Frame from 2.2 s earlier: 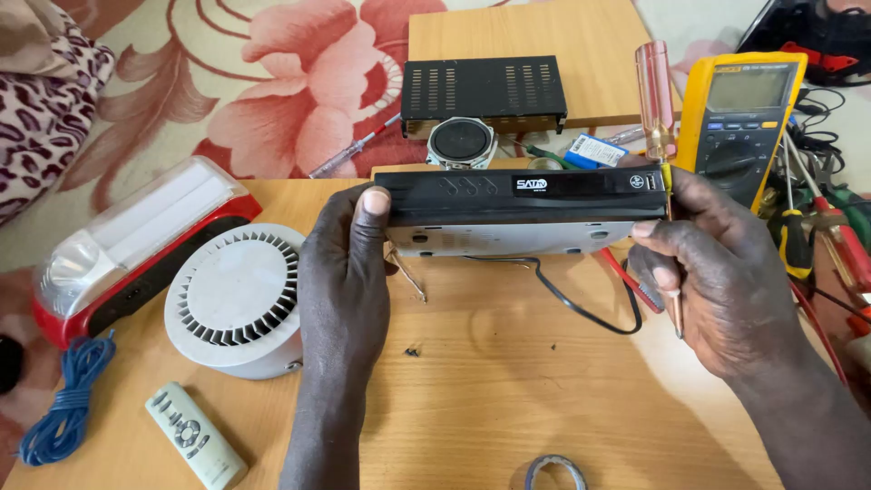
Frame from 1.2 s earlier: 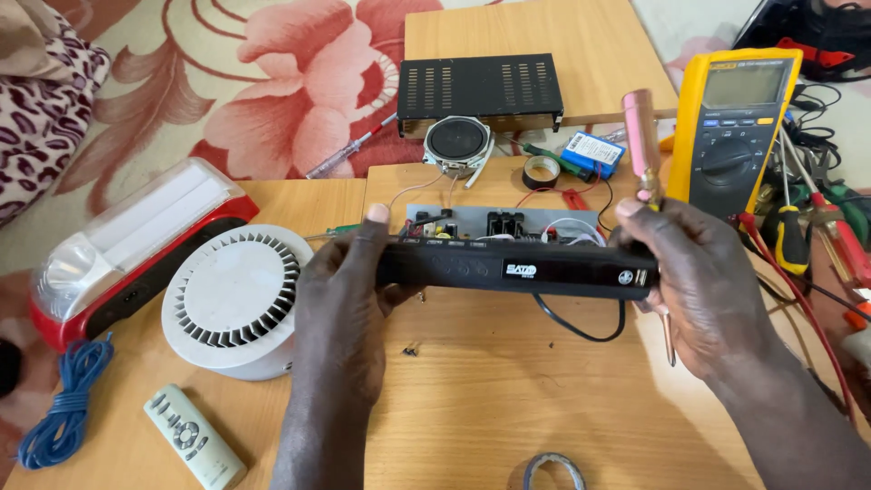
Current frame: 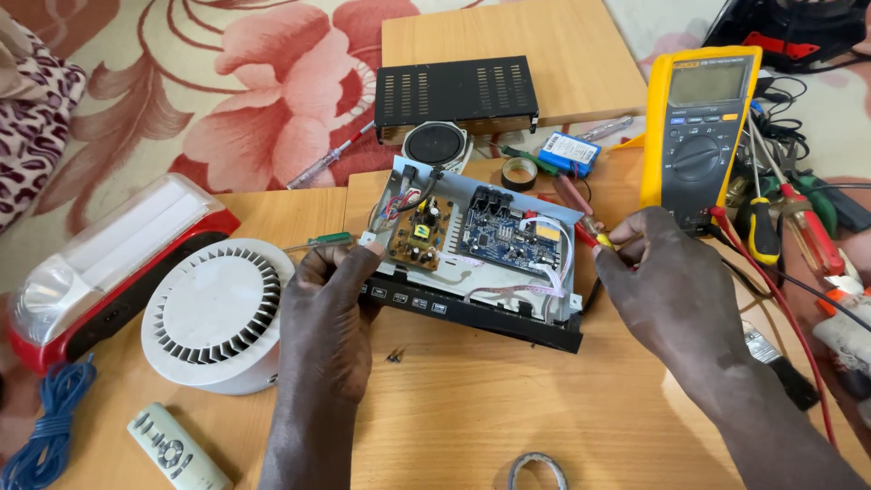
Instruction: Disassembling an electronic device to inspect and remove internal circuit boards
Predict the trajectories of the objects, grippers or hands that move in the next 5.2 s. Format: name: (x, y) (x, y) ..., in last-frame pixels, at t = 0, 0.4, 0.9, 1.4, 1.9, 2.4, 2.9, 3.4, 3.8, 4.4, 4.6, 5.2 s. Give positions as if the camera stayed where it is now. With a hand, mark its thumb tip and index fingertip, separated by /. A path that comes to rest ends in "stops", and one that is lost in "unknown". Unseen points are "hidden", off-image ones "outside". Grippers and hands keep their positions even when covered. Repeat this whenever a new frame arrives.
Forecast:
pink-handled screwdriver: (602, 240) (603, 244) (612, 195) stops
left hand: (375, 246)/(341, 273) (374, 273)/(348, 247) (374, 282)/(359, 247) (377, 250)/(363, 243) (371, 273)/(371, 250) (349, 274)/(362, 263) (344, 230)/(374, 282) (356, 229)/(376, 286) (357, 229)/(376, 285) (360, 230)/(379, 288) (360, 236)/(373, 256) (371, 247)/(368, 303)
right hand: (599, 250)/(617, 243) (596, 243)/(610, 234) (575, 245)/(583, 232) (572, 252)/(570, 252) (563, 250)/(561, 241) (554, 251)/(555, 235) (589, 213)/(563, 209) (529, 227)/(525, 212) (520, 233)/(516, 216) (530, 234)/(520, 226) (527, 230)/(520, 218) (545, 231)/(523, 212)

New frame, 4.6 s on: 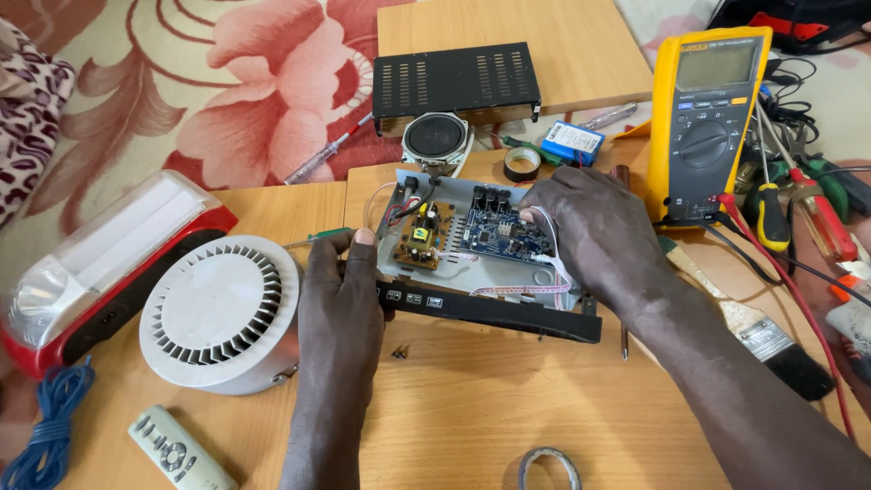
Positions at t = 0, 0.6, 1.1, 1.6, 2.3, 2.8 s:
open metal receiver chassis with circuit boards: (476, 237) (475, 239) (505, 239) stops
black front panel with green circuit board: (485, 310) (477, 311) (463, 280) (446, 252) (406, 277) (401, 298)
pink-handled screwdriver: (622, 178) (622, 178) (622, 178) (622, 178) (622, 178) (626, 237)
left hand: (360, 230)/(373, 250) (371, 242)/(370, 299) (367, 240)/(373, 203) (327, 232)/(326, 191) (372, 230)/(383, 225) (386, 234)/(397, 232)
right hand: (530, 221)/(522, 208) (548, 222)/(525, 203) (586, 197)/(579, 172) (566, 225)/(537, 221) (566, 224)/(560, 232) (632, 215)/(629, 201)

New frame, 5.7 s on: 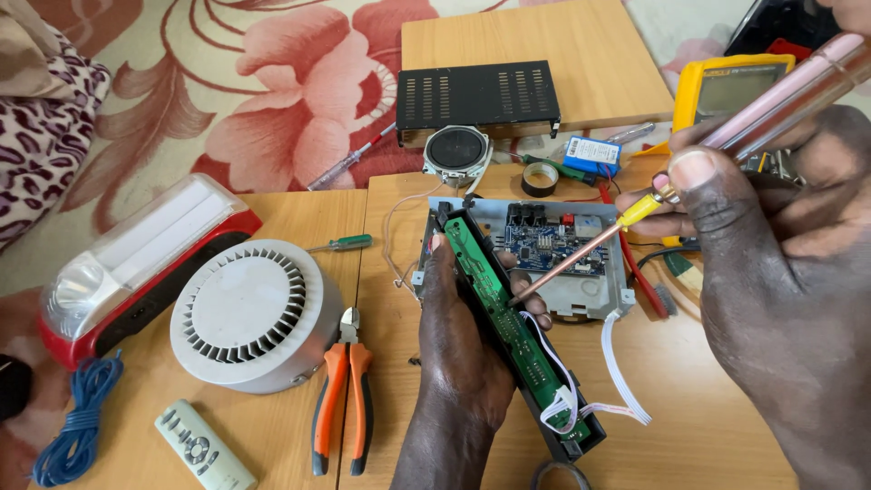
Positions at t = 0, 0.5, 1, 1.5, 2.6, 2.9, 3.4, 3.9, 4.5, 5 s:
black front panel with green circuit board: (517, 331) (518, 333) (518, 333) (514, 335) (526, 341) (522, 343) (494, 341) (499, 343) (507, 319) (489, 322)
pink-handled screwdriver: hidden hidden hidden (634, 221) hidden (743, 168) (624, 242) (608, 257) stops
red toothbrush: (641, 276) (641, 276) (641, 276) (641, 276) (641, 276) (641, 276) (635, 265) (632, 258) (777, 157) (641, 215)
left hand: (434, 239)/(510, 260) (431, 239)/(510, 263) (432, 240)/(509, 265) (434, 246)/(507, 269) (444, 246)/(532, 268) (455, 245)/(535, 266) (442, 240)/(513, 265) (444, 242)/(515, 266) (466, 221)/(542, 230) (457, 230)/(527, 240)

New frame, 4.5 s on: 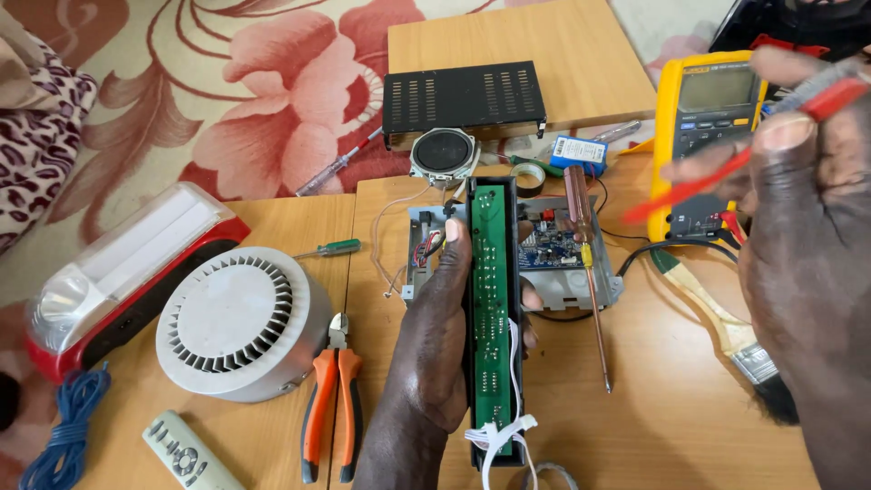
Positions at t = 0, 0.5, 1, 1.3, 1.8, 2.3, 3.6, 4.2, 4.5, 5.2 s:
black front panel with green circuit board: (494, 321) (477, 324) (473, 329) (474, 333) (464, 337) (362, 295) (309, 305) (320, 309) (319, 306) (298, 303)
red toothbrush: (746, 157) (619, 216) (595, 188) (544, 255) (540, 244) (548, 288) (461, 310) (449, 316) (443, 320) (502, 290)
left hand: (450, 225)/(527, 232) (442, 233)/(513, 242) (446, 244)/(498, 272) (457, 244)/(503, 284) (457, 246)/(490, 292) (249, 273)/(353, 261) (191, 339)/(311, 292) (203, 328)/(288, 271) (201, 323)/(289, 278) (172, 312)/(284, 285)
right hand: (764, 115)/(735, 96) (570, 238)/(578, 237) (619, 203)/(597, 202) (564, 249)/(544, 249) (560, 236)/(547, 234) (582, 280)/(578, 287) (477, 304)/(510, 310) (461, 312)/(504, 316) (466, 314)/(506, 321) (516, 283)/(529, 291)

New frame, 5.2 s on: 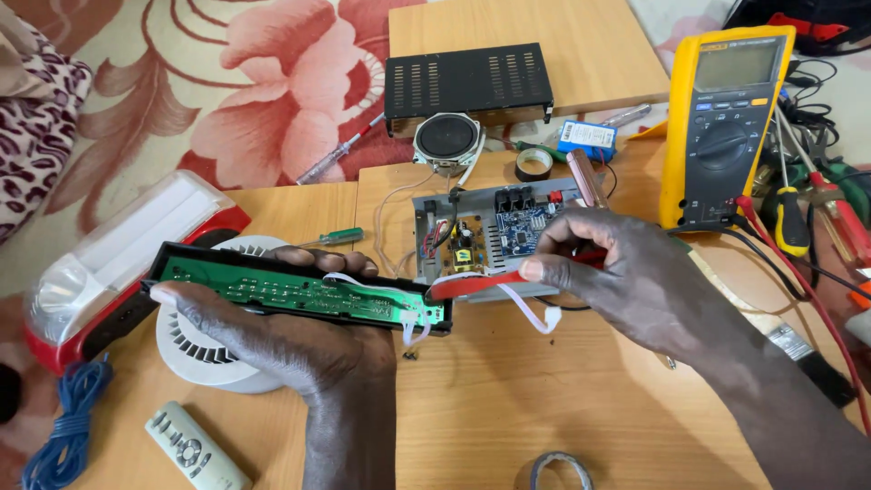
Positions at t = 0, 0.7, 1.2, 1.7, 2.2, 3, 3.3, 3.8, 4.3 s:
black front panel with green circuit board: (299, 291) (372, 292) (451, 335) (476, 351) (482, 357) (472, 356) (469, 356) (461, 347) (461, 342)
red toothbrush: (510, 278) (517, 324) (563, 265) (597, 205) (576, 225) (580, 213) (608, 172) (541, 252) (498, 312)
left hand: (167, 301)/(284, 273) (266, 230)/(365, 244) (435, 220)/(506, 263) (484, 234)/(522, 297) (498, 240)/(546, 301) (485, 239)/(511, 312) (478, 240)/(525, 288) (470, 229)/(495, 307) (469, 227)/(512, 252)
right hand: (524, 271)/(537, 279) (518, 311)/(529, 309) (588, 229)/(584, 218) (633, 173)/(638, 189) (591, 200)/(595, 200) (610, 174)/(607, 171) (632, 147)/(636, 143) (553, 234)/(555, 229) (510, 279)/(512, 262)

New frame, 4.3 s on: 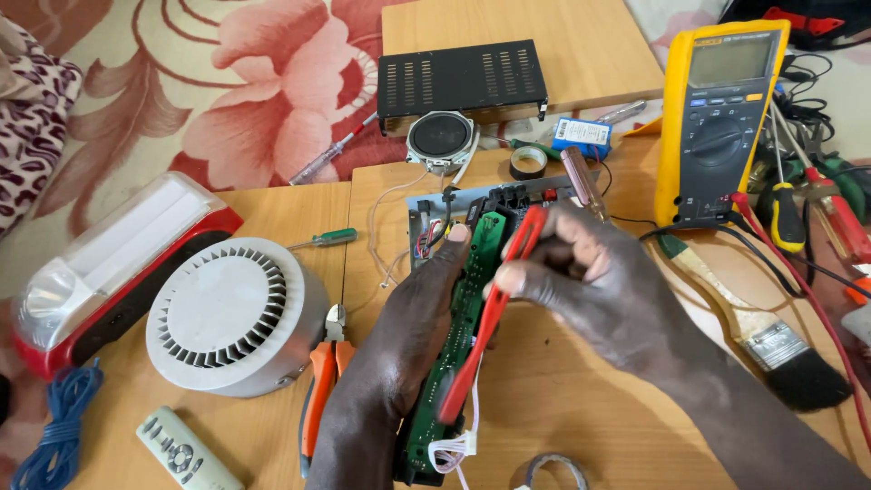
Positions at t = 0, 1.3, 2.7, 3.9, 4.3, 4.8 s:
black front panel with green circuit board: (457, 343) (448, 347) (459, 318) (485, 317) (501, 316) (498, 317)
pink-handled screwdriver: (585, 191) (585, 191) (623, 200) (700, 136) (670, 179) (644, 190)
red toothbrush: (491, 313) (622, 159) (571, 335) stops
left hand: (464, 227)/(508, 251) (449, 229)/(510, 263) (407, 222)/(467, 229) (428, 232)/(500, 245) (421, 238)/(501, 247) (420, 239)/(500, 248)
right hand: (506, 278)/(508, 261) (666, 131)/(680, 132) (615, 208)/(643, 195) (655, 163)/(641, 155) (592, 208)/(625, 197) (575, 214)/(612, 198)

